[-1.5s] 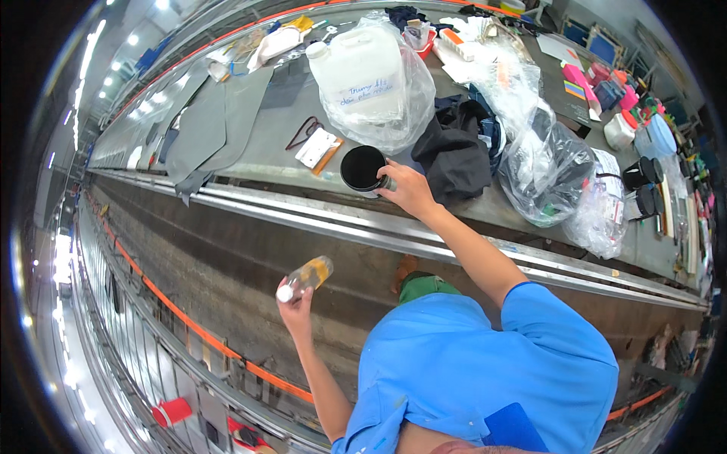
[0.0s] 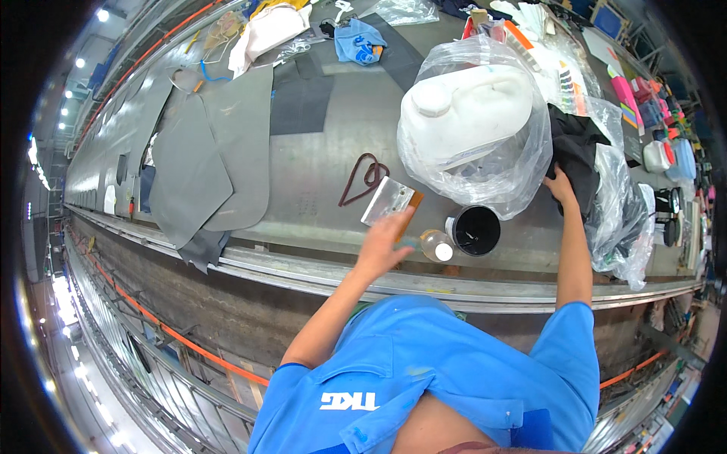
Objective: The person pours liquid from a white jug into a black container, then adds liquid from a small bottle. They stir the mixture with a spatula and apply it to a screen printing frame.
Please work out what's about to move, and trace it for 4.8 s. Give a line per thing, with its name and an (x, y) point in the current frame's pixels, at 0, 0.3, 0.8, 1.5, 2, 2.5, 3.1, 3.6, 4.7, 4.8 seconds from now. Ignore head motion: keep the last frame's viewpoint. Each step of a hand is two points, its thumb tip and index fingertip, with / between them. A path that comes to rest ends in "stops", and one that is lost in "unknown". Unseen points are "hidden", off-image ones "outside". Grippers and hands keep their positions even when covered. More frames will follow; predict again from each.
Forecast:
large white plastic jug: (468, 111) (468, 111) (468, 111) (468, 111) (468, 111) (468, 111) (468, 111) (459, 114) (391, 134) (392, 136)
white jug cap: (431, 98) (431, 98) (435, 90) (440, 100) (438, 106) (596, 126) (521, 211) stops
black cloth: (574, 153) (566, 165) stops
metal squeegee with orange blade: (390, 204) (395, 205) (356, 178) stops
left hand: (414, 248)/(412, 211) (397, 227)/(392, 200) (332, 188)/(341, 163) (152, 444)/outside outside (173, 355)/(210, 244) (288, 188)/(312, 169) (394, 106)/(413, 105) (300, 82)/(330, 83) (301, 84)/(329, 83)
right hand: (541, 177)/(553, 161) (563, 175)/(571, 194) (402, 91)/(440, 72) (438, 110)/(440, 80) (419, 120)/(437, 74) (588, 135)/(596, 97) (531, 199)/(542, 188) (476, 70)/(474, 77) (414, 107)/(420, 124) (419, 107)/(422, 129)

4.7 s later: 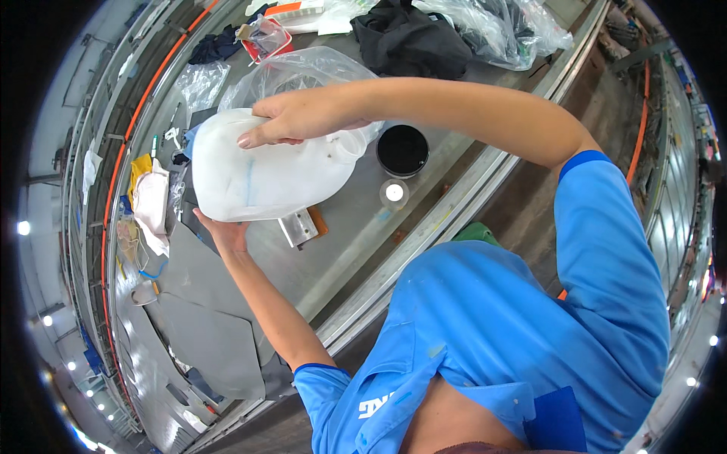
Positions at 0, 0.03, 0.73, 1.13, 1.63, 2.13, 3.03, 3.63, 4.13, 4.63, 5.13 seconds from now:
small clear bottle with yellow liquid: (394, 194) (394, 194) (394, 194) (394, 194) (394, 194) (394, 194) (394, 194) (394, 194) (394, 194) (394, 194) (436, 245)
large white plastic jug: (273, 168) (275, 168) (288, 152) (289, 151) (291, 146) (287, 144) (285, 142) (302, 134) (308, 111) (298, 107) (298, 107)
left hand: (193, 207)/(212, 184) (195, 207)/(212, 185) (198, 188)/(211, 180) (194, 183)/(207, 175) unknown
right hand: (239, 142)/(265, 144) (241, 139)/(270, 144) (315, 103)/(323, 128) (334, 103)/(341, 128) (341, 101)/(339, 126) (345, 99)/(341, 124) (346, 96)/(341, 121) (279, 91)/(303, 107) (237, 102)/(268, 92) (291, 106)/(295, 86) (439, 240)/(448, 227)

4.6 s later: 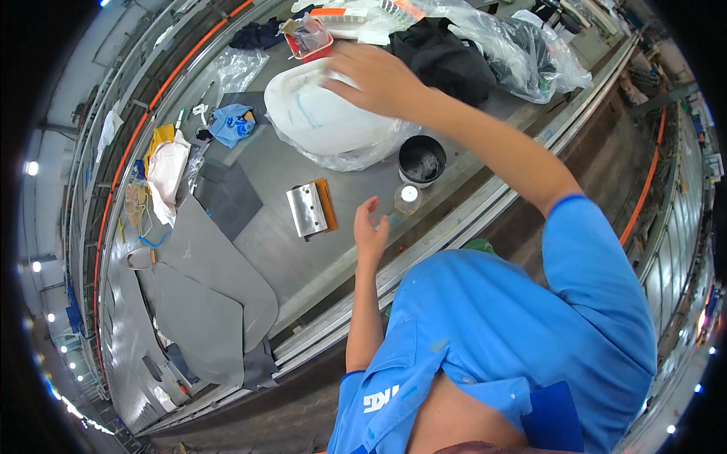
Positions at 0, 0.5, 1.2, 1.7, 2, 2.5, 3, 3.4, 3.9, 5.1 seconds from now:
black plastic container: (421, 161) (421, 161) (421, 161) (421, 161) (421, 161) (423, 158) (455, 211) (482, 272) (474, 195) (465, 177)
small clear bottle with yellow liquid: (408, 199) (443, 250) (482, 312) (539, 292) (546, 272) (543, 235) (521, 190) (492, 164) (471, 165) (468, 176)
small white bottle cap: (409, 194) hidden hidden (562, 301) hidden hidden hidden hidden hidden hidden
left hand: (392, 215)/(377, 198) (449, 260)/(443, 233) (479, 320)/(492, 304) (539, 307)/(538, 282) (541, 288)/(539, 261) (436, 155)/(387, 168) (454, 219)/(415, 213) (470, 249)/(441, 239) (470, 209)/(454, 191) (457, 182)/(449, 166)
right hand: (335, 94)/(341, 77) (448, 243)/(457, 232) (533, 322)/(528, 314) (560, 301)/(562, 294) (544, 281)/(546, 262) (543, 236)/(543, 224) (516, 198)/(520, 183) (487, 172)/(488, 159) (469, 171)/(468, 155) (467, 182)/(463, 167)

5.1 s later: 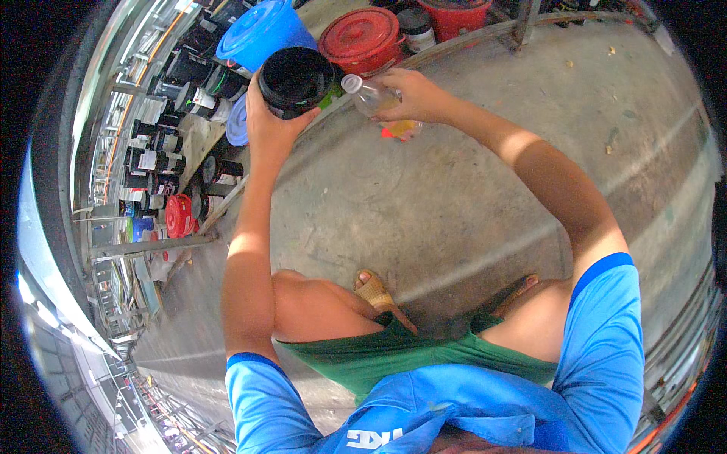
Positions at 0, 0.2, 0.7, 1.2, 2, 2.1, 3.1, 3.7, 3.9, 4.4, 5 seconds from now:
left hand: (316, 109)/(265, 67) (316, 109)/(265, 64) (316, 106)/(268, 60) (313, 104)/(266, 56) (312, 99)/(264, 50) (311, 99)/(265, 50) (308, 98)/(265, 49) stops

